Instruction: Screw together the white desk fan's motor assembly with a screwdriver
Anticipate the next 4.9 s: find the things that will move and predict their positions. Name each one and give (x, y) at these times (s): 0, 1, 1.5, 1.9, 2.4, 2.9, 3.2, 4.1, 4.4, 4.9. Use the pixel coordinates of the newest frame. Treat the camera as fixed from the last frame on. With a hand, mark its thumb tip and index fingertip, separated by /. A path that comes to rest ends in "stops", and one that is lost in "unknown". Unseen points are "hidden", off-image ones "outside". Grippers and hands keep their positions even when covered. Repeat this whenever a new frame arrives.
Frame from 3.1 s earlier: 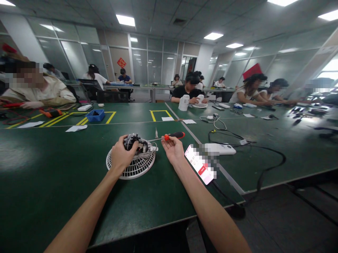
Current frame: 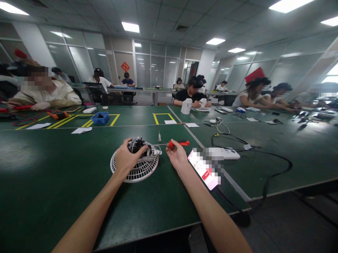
right hand: (170, 139)/(174, 142) (175, 139)/(175, 141) (174, 137)/(175, 140) (172, 136)/(177, 140) (172, 139)/(177, 141) (173, 140)/(176, 141) (175, 139)/(177, 141) (177, 142)/(179, 140) (175, 141)/(177, 140) (173, 141)/(175, 142)

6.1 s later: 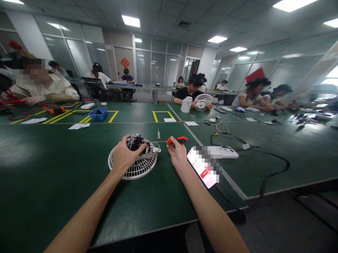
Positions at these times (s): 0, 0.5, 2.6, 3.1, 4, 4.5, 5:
white fan grille with black motor assembly: (134, 156) (135, 156) hidden hidden hidden (41, 170) (41, 170)
red and black screwdriver: (173, 141) (168, 145) (164, 148) (165, 149) (164, 148) (166, 145) (167, 144)
right hand: (170, 137)/(175, 139) (163, 143)/(164, 142) (162, 148)/(167, 142) (161, 149)/(165, 145) (162, 149)/(165, 145) (165, 147)/(167, 143) (169, 148)/(167, 139)

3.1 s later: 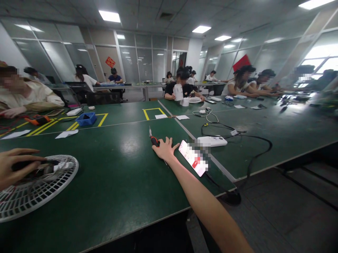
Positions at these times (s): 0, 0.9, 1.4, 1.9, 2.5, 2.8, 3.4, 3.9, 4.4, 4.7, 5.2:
white fan grille with black motor assembly: hidden hidden (26, 183) (26, 183) (26, 183) (28, 180) (53, 172) (101, 156) (128, 152) stops
right hand: (154, 145)/(158, 142) (154, 145)/(158, 142) (157, 143)/(159, 139) (161, 144)/(158, 135) (155, 145)/(151, 141) (152, 150)/(147, 149) (154, 149)/(150, 149) (151, 144)/(150, 144) (147, 140)/(144, 140) (145, 140)/(143, 141) (141, 143)/(139, 145)

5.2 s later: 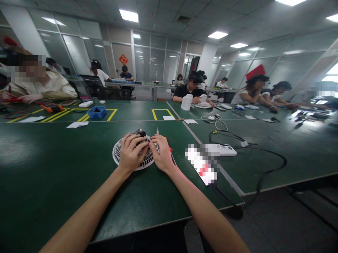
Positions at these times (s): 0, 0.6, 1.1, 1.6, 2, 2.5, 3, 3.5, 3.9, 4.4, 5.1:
red and black screwdriver: (171, 151) (167, 145) (165, 139) (171, 135) (173, 133) (172, 133) (172, 133) (172, 133) (171, 134) (172, 132) (177, 137)
left hand: (146, 146)/(148, 144) (144, 147)/(144, 147) (141, 146)/(142, 146) (141, 143)/(139, 143) (140, 142)/(139, 141) (138, 142)/(138, 140) (138, 142)/(139, 140) (137, 142)/(138, 140) (136, 141)/(138, 139) (137, 141)/(139, 137) (143, 141)/(135, 128)
right hand: (150, 143)/(147, 145) (165, 148)/(167, 141) (163, 138)/(167, 133) (166, 132)/(173, 130) (167, 130)/(173, 132) (168, 133)/(176, 129) (168, 132)/(176, 128) (167, 135)/(175, 127) (167, 135)/(174, 126) (171, 132)/(174, 128) (177, 133)/(180, 135)

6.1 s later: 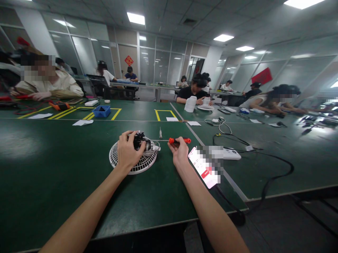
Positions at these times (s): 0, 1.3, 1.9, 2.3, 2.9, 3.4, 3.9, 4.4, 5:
right hand: (175, 137)/(179, 140) (176, 136)/(182, 140) (176, 138)/(181, 140) (180, 130)/(180, 139) (174, 133)/(178, 139) stops

